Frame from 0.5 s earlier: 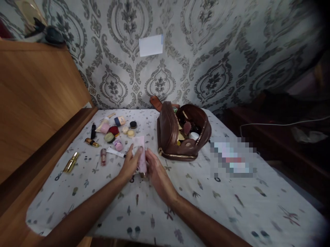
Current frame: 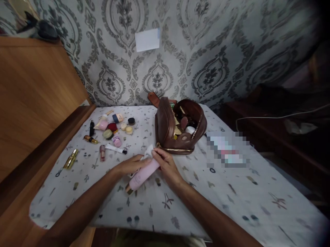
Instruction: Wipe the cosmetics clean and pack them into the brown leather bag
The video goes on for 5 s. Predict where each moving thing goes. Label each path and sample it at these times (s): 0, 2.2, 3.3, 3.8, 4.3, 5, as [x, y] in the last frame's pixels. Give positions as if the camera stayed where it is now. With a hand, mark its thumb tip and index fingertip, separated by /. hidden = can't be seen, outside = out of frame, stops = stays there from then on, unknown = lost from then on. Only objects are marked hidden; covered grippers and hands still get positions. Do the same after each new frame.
pink cosmetic tube: [144, 174] [217, 104] [180, 98] [178, 98] [175, 99] [174, 100]
white wipe: [148, 152] [166, 108] [177, 111] [178, 109] stops
left hand: [153, 159]/[151, 167] [177, 102]/[171, 105] [173, 110]/[179, 105] [178, 109]/[182, 104] [177, 108]/[184, 103] [177, 109]/[181, 104]
right hand: [150, 151]/[148, 152] [249, 109]/[235, 107] [184, 92]/[180, 93] [173, 99]/[170, 100] [176, 95]/[174, 100] [175, 98]/[174, 102]

